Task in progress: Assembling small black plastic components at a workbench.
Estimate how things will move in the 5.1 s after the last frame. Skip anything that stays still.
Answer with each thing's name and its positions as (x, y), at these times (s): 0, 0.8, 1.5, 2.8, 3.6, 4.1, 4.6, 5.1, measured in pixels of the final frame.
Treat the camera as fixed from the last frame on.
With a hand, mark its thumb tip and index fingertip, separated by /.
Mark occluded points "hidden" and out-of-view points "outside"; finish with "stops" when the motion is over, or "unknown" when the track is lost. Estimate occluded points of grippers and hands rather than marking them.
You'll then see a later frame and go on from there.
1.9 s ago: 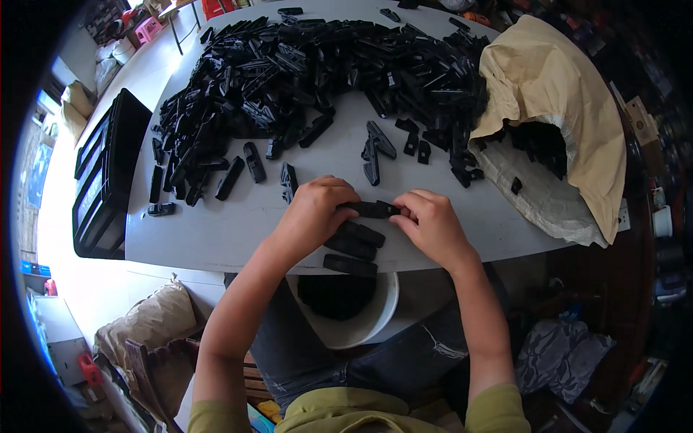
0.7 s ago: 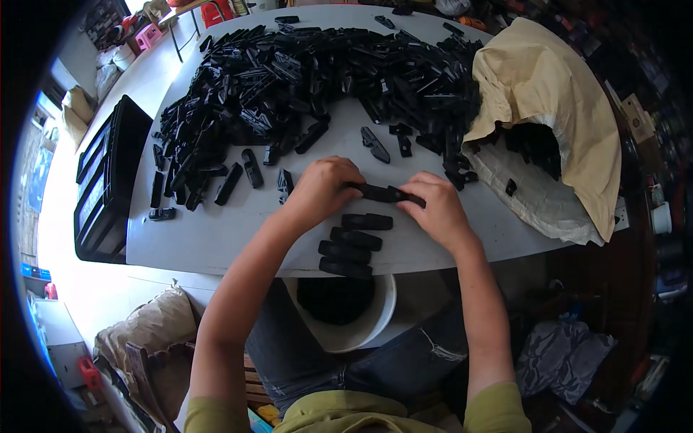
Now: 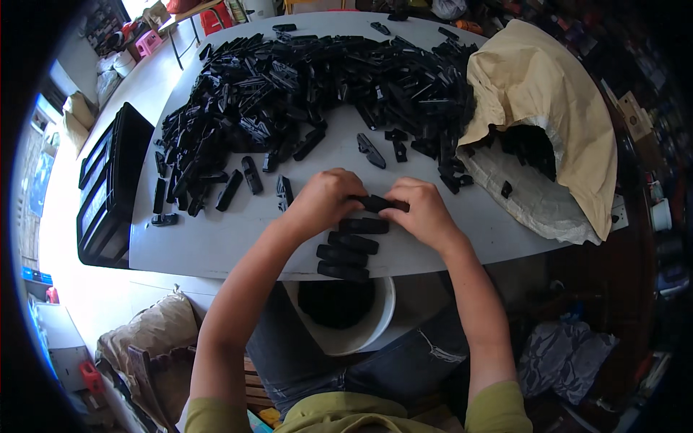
long black plastic clip: (371, 150) (366, 173) (355, 242) hidden hidden hidden hidden hidden
long black plastic clip: hidden hidden hidden (345, 225) (339, 239) (340, 255) (352, 273) hidden
long black plastic clip: hidden hidden hidden (328, 192) (328, 192) (328, 192) (328, 192) (349, 243)
small black plastic insert: hidden hidden hidden hidden hidden (387, 219) (387, 219) (375, 244)
left hand: (357, 207)/(365, 195) (358, 177)/(362, 165) (349, 256)/(353, 228) (339, 225)/(334, 174) (327, 260)/(339, 239) (335, 263)/(341, 244) (329, 244)/(341, 224) (345, 254)/(355, 234)
right hand: (385, 209)/(388, 197) (394, 182)/(394, 165) (365, 244)/(366, 218) (377, 196)/(381, 166) (385, 225)/(391, 213) (366, 266)/(373, 248) (376, 237)/(388, 217) (375, 250)/(374, 230)

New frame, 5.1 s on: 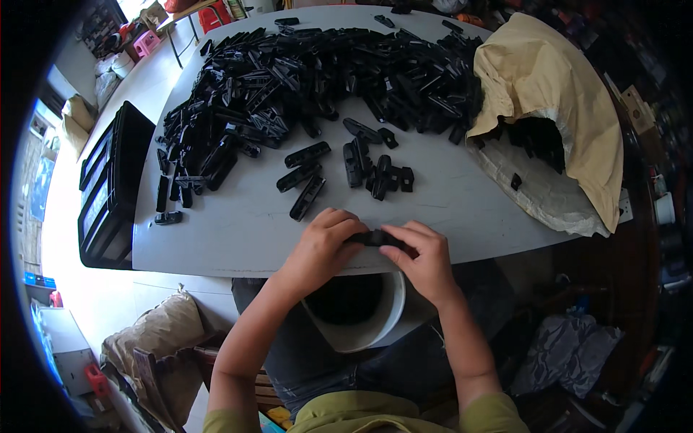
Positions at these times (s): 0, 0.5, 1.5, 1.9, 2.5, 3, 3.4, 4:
long black plastic clip: (363, 237) (359, 239) (361, 265) (361, 265) (361, 265) (361, 265) (361, 265) hidden
long black plastic clip: (306, 198) (306, 198) (348, 226) (349, 231) (368, 255) (368, 255) (368, 255) hidden
long black plastic clip: (352, 166) (352, 166) (352, 166) (352, 166) (353, 203) (355, 228) (355, 232) (356, 238)
left hand: (357, 248)/(367, 228) (353, 247)/(359, 230) (345, 231)/(349, 213) (343, 233)/(346, 217) (343, 206)/(348, 186) (351, 232)/(356, 213) (353, 235)/(359, 217) (350, 243)/(355, 227)
right hand: (387, 244)/(386, 223) (375, 249)/(373, 228) (375, 232)/(376, 213) (374, 236)/(374, 219) (399, 190)/(398, 176) (379, 227)/(381, 207) (384, 241)/(386, 224) (407, 235)/(410, 217)

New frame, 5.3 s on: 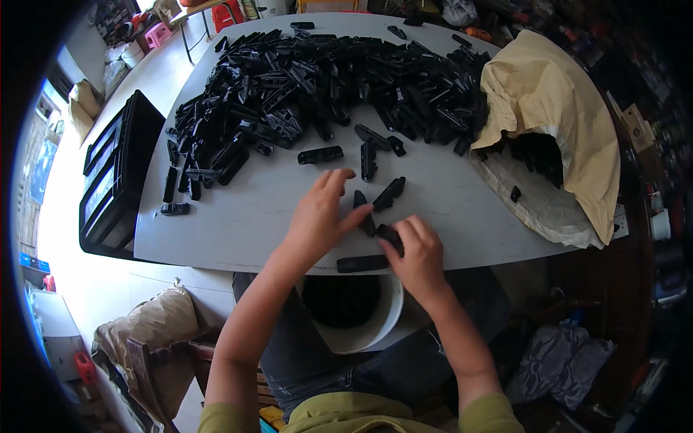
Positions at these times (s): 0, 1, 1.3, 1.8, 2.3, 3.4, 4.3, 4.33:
long black plastic clip: (364, 213) (378, 231) (382, 233) (379, 245) stops
long black plastic clip: (389, 194) (389, 194) (389, 194) (389, 194) (366, 204) hidden hidden hidden
long black plastic clip: (368, 160) (368, 160) (368, 160) (368, 160) (368, 160) (367, 153) (359, 210) (361, 210)
small black plastic insert: (395, 146) (395, 146) (395, 146) (402, 145) (426, 197) hidden hidden hidden
left hand: (352, 204)/(352, 178) (367, 236)/(375, 220) (362, 240)/(370, 226) (376, 220)/(383, 200) (364, 214)/(365, 194) (367, 164)/(361, 154) (358, 223)/(362, 206) (359, 224)/(364, 207)
right hand: (385, 242)/(396, 230) (395, 243)/(399, 225) (403, 250)/(406, 232) (404, 148)/(404, 138) (423, 207)/(426, 187) (399, 153)/(399, 139) (379, 226)/(379, 207) (379, 227)/(380, 209)

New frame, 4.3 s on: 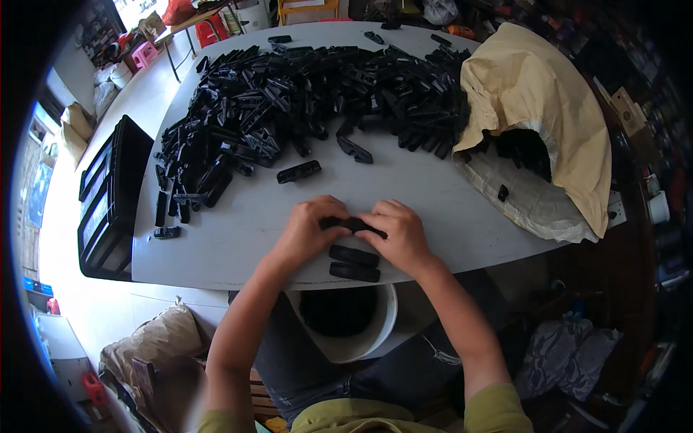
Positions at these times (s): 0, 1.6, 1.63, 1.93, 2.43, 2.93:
long black plastic clip: (343, 223) (352, 251) (352, 251) (349, 272) hidden hidden
long black plastic clip: (299, 171) (338, 220) (341, 220) (337, 251) (338, 276) (336, 281)
left hand: (343, 236)/(346, 219) (337, 230)/(336, 213) (338, 231)/(337, 213) (339, 254)/(337, 244) (333, 261)/(329, 256) (445, 148)/(455, 126)
right hand: (363, 238)/(362, 219) (370, 228)/(367, 212) (367, 228)/(364, 212) (363, 257)/(361, 243) (516, 150)/(528, 147) (466, 131)/(484, 120)

